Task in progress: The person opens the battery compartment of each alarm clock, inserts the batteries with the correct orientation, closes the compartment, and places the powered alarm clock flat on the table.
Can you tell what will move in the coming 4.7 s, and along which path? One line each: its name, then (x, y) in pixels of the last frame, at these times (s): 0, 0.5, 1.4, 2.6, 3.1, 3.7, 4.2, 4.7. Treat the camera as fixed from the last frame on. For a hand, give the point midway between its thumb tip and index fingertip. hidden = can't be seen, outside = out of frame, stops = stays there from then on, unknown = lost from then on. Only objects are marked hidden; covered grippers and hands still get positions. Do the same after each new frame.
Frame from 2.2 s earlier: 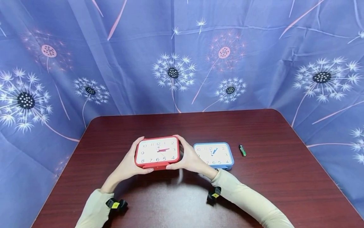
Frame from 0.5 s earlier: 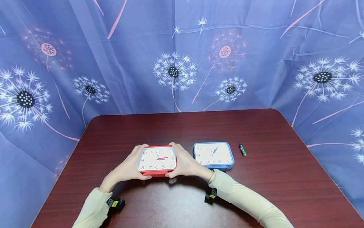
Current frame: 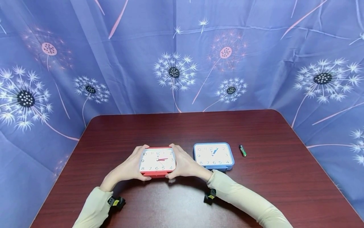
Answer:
left hand: (152, 162) (153, 163) (153, 164) (162, 158) (177, 161) (190, 158) (201, 153) (204, 156)
right hand: (169, 160) (170, 161) (169, 161) (176, 154) (193, 153) (214, 155) (220, 149) (221, 152)

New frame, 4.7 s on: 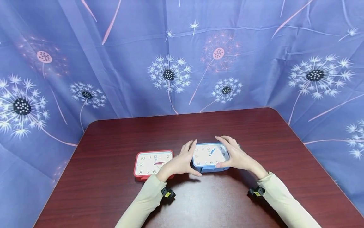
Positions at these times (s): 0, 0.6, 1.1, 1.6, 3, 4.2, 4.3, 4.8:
right hand: (217, 152) (219, 155) (220, 155) stops

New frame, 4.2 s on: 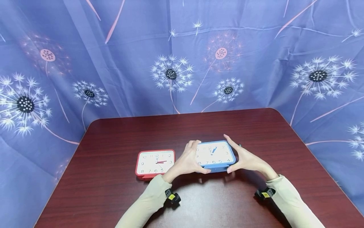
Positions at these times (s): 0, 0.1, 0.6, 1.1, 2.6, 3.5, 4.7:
blue alarm clock: (215, 156) (215, 156) (214, 155) (214, 155) (214, 155) (212, 150) (208, 145)
left hand: (207, 157) (207, 156) (207, 157) (206, 157) (212, 158) (210, 153) (206, 146)
right hand: (226, 152) (227, 152) (225, 154) (224, 153) (221, 152) (218, 153) (209, 157)

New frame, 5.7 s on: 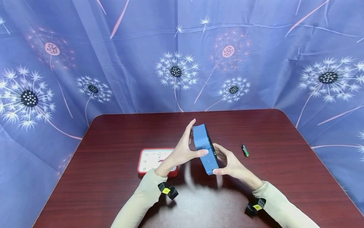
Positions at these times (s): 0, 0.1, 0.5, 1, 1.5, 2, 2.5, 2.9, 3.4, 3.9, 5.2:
blue alarm clock: (206, 149) (207, 149) (206, 152) (209, 154) (210, 154) (212, 153) (212, 148) (213, 148) (213, 151) (213, 154) (213, 157)
left hand: (204, 133) (204, 134) (205, 140) (204, 143) (204, 146) (204, 146) (202, 144) (203, 146) (203, 149) (205, 154) (204, 156)
right hand: (213, 156) (213, 157) (214, 159) (217, 160) (219, 157) (222, 153) (226, 144) (224, 147) (225, 150) (225, 154) (224, 155)

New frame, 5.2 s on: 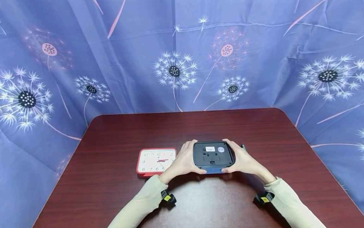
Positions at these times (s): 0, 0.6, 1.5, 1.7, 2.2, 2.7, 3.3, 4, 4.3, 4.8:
black battery cover: (212, 159) (211, 161) (210, 163) (210, 163) (208, 164) stops
right hand: (223, 155) (222, 157) (221, 160) (222, 159) (217, 151) (212, 163) stops

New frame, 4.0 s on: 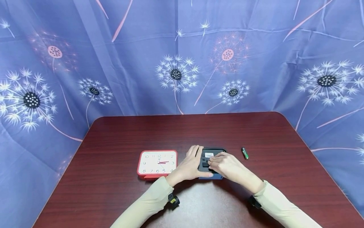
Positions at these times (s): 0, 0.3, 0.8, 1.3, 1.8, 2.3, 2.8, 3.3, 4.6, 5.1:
black battery cover: (206, 165) (208, 166) (207, 166) (210, 167) (211, 169) (211, 178) (210, 190) (209, 193) (212, 194) (212, 194)
right hand: (212, 166) (211, 165) (211, 166) (213, 163) (213, 165) (215, 177) (213, 189) (214, 193) (212, 188) (227, 153)

